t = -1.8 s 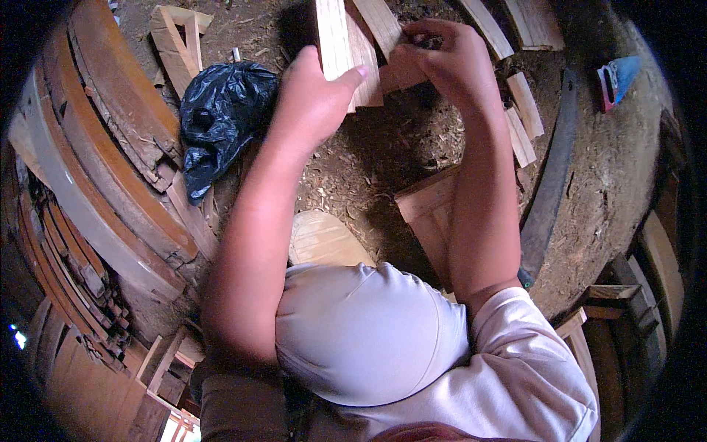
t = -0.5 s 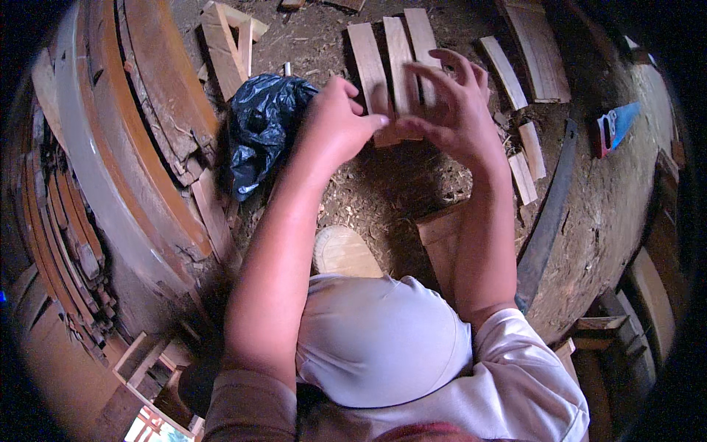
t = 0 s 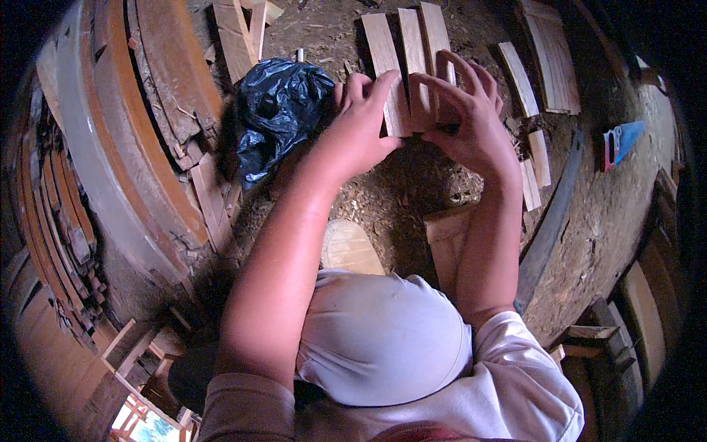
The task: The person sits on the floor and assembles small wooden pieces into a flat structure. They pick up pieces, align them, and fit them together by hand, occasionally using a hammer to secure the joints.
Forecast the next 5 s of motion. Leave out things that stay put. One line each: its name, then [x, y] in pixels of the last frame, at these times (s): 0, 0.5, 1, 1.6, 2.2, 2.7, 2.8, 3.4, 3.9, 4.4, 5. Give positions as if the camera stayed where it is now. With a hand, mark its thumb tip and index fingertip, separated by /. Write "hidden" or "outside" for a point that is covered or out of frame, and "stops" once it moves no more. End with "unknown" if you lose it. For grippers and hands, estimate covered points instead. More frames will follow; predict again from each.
light wooden plank: [439, 53] [435, 50] [435, 58] [431, 46] [432, 46] [433, 46] [432, 46] [431, 47] [433, 49] [423, 50] [436, 30]
left hand: [394, 140]/[395, 73] [395, 133]/[393, 72] [391, 94]/[367, 70] [396, 109]/[373, 77] [395, 108]/[375, 82] [393, 108]/[374, 82] [391, 108]/[372, 82] [386, 108]/[366, 88] [384, 107]/[364, 87] stops
right hand: [427, 132]/[420, 78] [430, 123]/[421, 77] [437, 120]/[419, 77] [428, 124]/[419, 76] [428, 135]/[417, 72] [427, 134]/[417, 72] [426, 132]/[417, 73] [424, 132]/[416, 76] [425, 132]/[416, 79] [421, 131]/[411, 80] [424, 122]/[434, 61]

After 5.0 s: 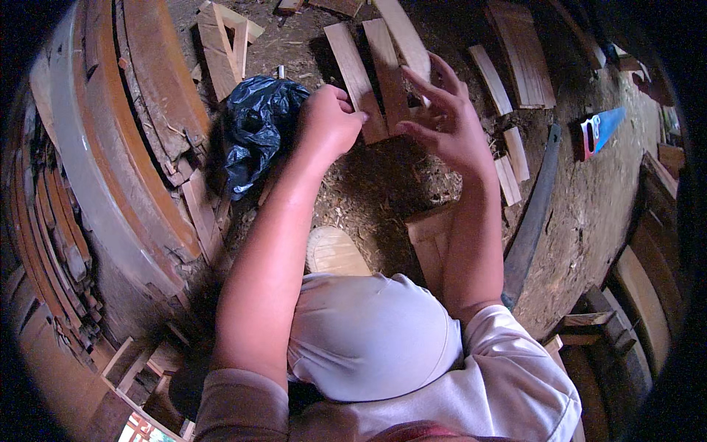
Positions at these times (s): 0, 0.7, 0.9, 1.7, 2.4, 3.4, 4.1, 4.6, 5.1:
light wooden plank: [387, 75] [387, 75] [387, 75] [376, 77] stops
light wooden plank: [407, 40] [402, 67] [403, 69] [398, 67] stops
left hand: [359, 117]/[344, 99] [362, 117]/[344, 99] [361, 118]/[344, 99] [362, 117]/[344, 98] [363, 116]/[343, 98] [364, 113]/[336, 93] [371, 134]/[360, 108] stops
right hand: [399, 129]/[405, 70] [417, 105]/[419, 75] [416, 111]/[420, 78] [412, 116]/[408, 86] [409, 134]/[399, 87] stops

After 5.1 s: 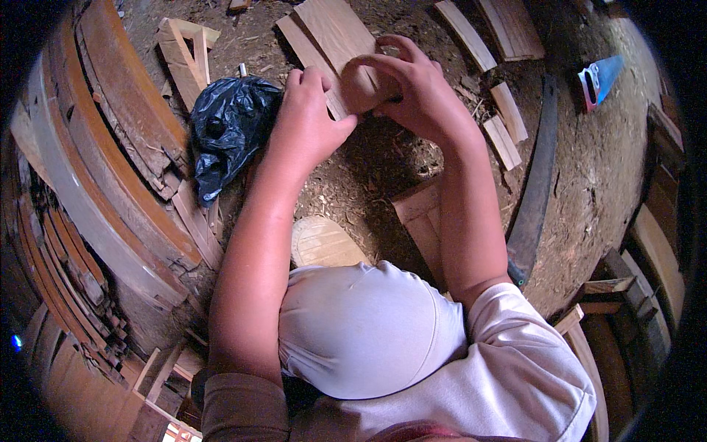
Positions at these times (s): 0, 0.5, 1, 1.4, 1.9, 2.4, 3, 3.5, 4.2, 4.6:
narrow wooden strip: [466, 35] [466, 35] [466, 35] [466, 35] [466, 35] [466, 35] [464, 31] [426, 19] [361, 79] [363, 86]
left hand: [346, 115]/[326, 87] [349, 114]/[324, 87] [350, 113]/[324, 87] [349, 113]/[323, 86] [345, 114]/[320, 87] [341, 122]/[316, 92] [338, 92]/[307, 79] [302, 84]/[295, 72] [326, 92]/[326, 85] [327, 96]/[329, 88]
right hand: [383, 106]/[362, 58] [409, 101]/[376, 55] [401, 101]/[375, 60] [398, 103]/[375, 60] [393, 101]/[374, 63] [389, 99]/[370, 66] [467, 64]/[479, 31] [453, 55]/[457, 20] [403, 79]/[398, 32] [408, 80]/[404, 32]

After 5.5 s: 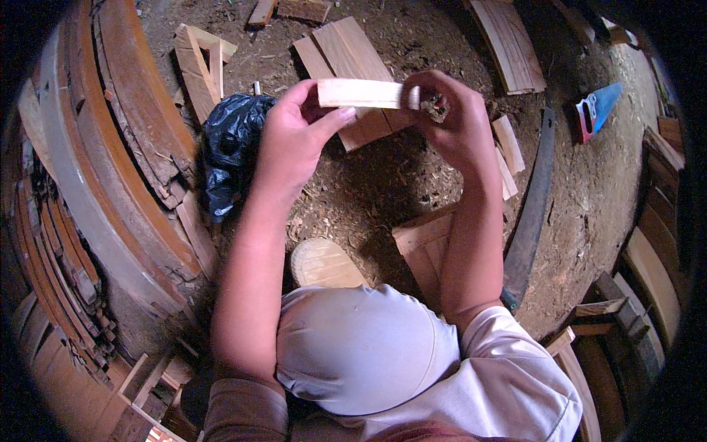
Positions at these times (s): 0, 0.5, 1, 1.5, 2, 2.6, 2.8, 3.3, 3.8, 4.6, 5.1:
light wooden plank: [317, 71] [317, 71] [317, 71] [317, 71] [317, 71] [317, 71] [317, 71] [317, 71] [323, 90] [321, 82] [321, 82]
light wooden plank: [341, 64] [341, 64] [341, 64] [341, 64] [341, 64] [341, 64] [341, 64] [341, 64] [345, 82] [343, 73] [343, 73]
narrow wooden strip: [368, 94] [368, 92] [388, 121] [382, 121] stops
left hand: [353, 110]/[342, 82] [359, 93]/[357, 83] [379, 123]/[377, 110] [345, 124]/[339, 118] [353, 129]/[333, 122] [352, 131]/[332, 123] [352, 130]/[331, 122] [353, 134]/[331, 122] [354, 138]/[331, 125] [353, 134]/[324, 121] [346, 129]/[318, 106]
right hand: [413, 109]/[411, 82] [388, 119]/[387, 121] [410, 85]/[413, 77] [414, 101]/[417, 87] [398, 109]/[417, 94] [394, 115]/[416, 94] [394, 115]/[416, 94] [395, 117]/[417, 93] [394, 117]/[417, 94] [393, 115]/[404, 87] [386, 122]/[400, 76]

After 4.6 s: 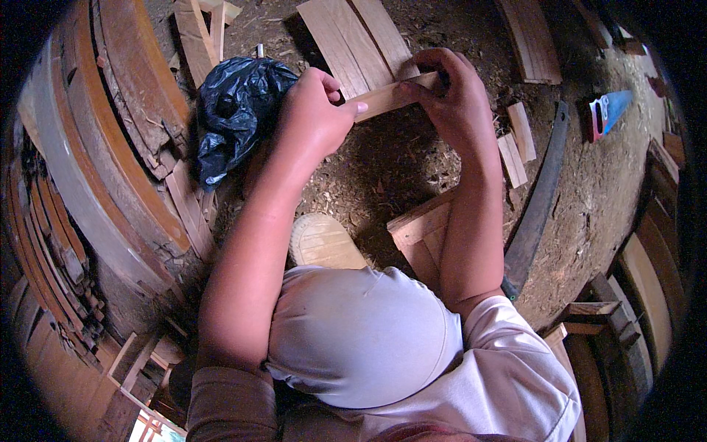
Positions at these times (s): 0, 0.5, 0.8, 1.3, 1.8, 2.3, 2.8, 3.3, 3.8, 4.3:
narrow wooden strip: [394, 97] [393, 96] [400, 93] [416, 92] [418, 90] [408, 94] [408, 94] [410, 88] [397, 94] [403, 93]
left hand: [360, 106]/[330, 90] [354, 99]/[326, 72] [382, 114]/[379, 98] [395, 90]/[393, 91] [386, 90]/[393, 90] [380, 90]/[385, 91] [379, 97]/[381, 93] [381, 111]/[371, 96] [377, 111]/[374, 87] [379, 110]/[371, 87]
right hand: [406, 88]/[419, 61] [397, 95]/[415, 49] [401, 98]/[411, 48] [413, 88]/[432, 43] outside outside outside [442, 77]/[443, 52] [433, 107]/[419, 72] [444, 103]/[439, 63]

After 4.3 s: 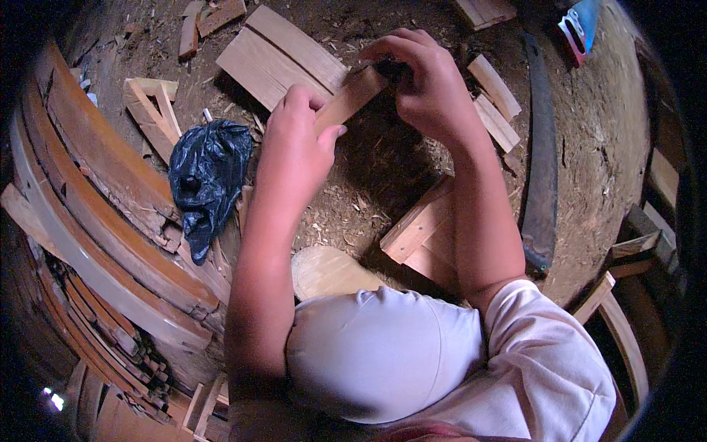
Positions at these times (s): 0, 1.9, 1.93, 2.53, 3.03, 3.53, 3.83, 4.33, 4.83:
left hand: [335, 127]/[317, 107] [341, 128]/[321, 114] [341, 127]/[320, 114] [334, 125]/[317, 112] [339, 118]/[323, 101] [342, 106]/[303, 93] [255, 161]/[245, 165] [209, 187]/[203, 183] [226, 187]/[214, 178]
right hand: [396, 92]/[371, 54] [426, 361]/[395, 307] [425, 369]/[399, 307] [385, 382]/[408, 299] [398, 368]/[411, 290] [403, 356]/[413, 285] [410, 354]/[419, 286] [425, 375]/[432, 279] [444, 379]/[447, 268]

